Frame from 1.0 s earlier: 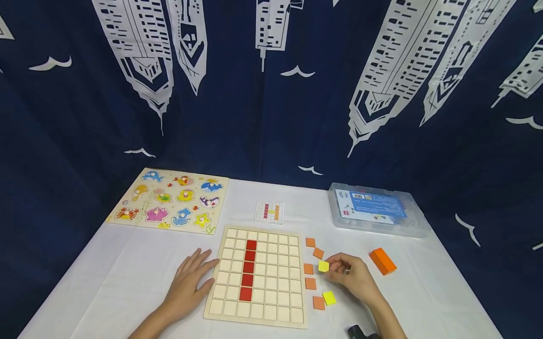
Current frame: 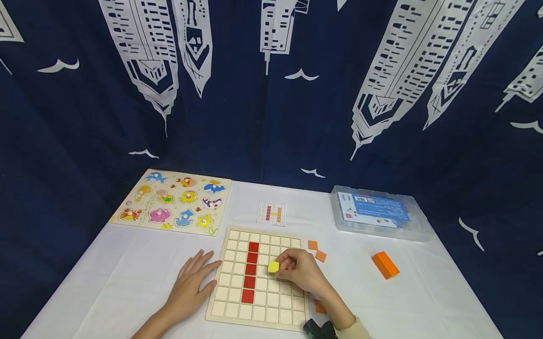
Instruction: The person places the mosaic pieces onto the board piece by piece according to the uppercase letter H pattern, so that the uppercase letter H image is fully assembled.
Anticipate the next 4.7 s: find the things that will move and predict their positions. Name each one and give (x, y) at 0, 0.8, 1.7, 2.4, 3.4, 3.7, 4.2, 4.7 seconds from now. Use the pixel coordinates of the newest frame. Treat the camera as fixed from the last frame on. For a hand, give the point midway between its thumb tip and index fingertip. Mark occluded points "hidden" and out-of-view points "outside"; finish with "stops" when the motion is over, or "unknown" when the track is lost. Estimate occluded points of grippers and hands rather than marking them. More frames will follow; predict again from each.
yellow square mosaic tile: (273, 266) (263, 271) stops
yellow square mosaic tile: (332, 301) (332, 301) (332, 301) (332, 301) (331, 301) (332, 297) (329, 278) (298, 264)
right hand: (282, 269) (272, 273) (325, 278) (341, 292) (338, 301) (339, 299) (336, 281) (306, 267)

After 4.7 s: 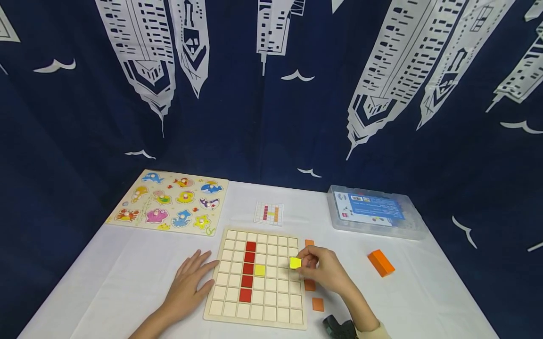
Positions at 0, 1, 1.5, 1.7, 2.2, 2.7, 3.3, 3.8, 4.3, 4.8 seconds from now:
yellow square mosaic tile: (295, 263) (272, 269) stops
right hand: (303, 266) (280, 272) (280, 273) (288, 267) (320, 236) (320, 240) (318, 244) stops

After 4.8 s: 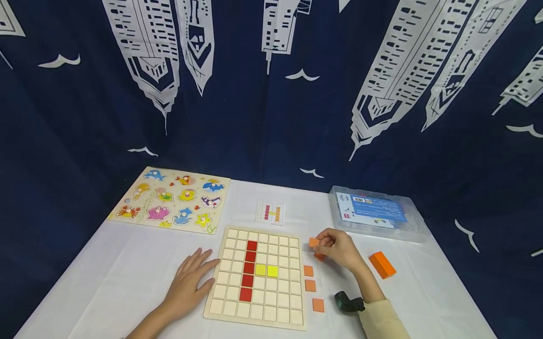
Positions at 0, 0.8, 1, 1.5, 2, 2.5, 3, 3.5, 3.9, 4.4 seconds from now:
orange square mosaic tile: (314, 242) (298, 242) (293, 244) (285, 250) stops
right hand: (321, 245) (306, 245) (301, 246) (294, 252) (296, 252) (297, 251) (324, 244) (329, 256) stops

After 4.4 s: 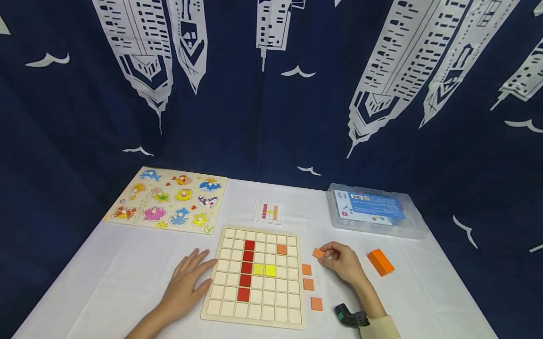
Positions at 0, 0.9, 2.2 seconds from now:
orange square mosaic tile: (318, 253) (317, 249) (282, 260)
right hand: (327, 256) (325, 252) (289, 262)

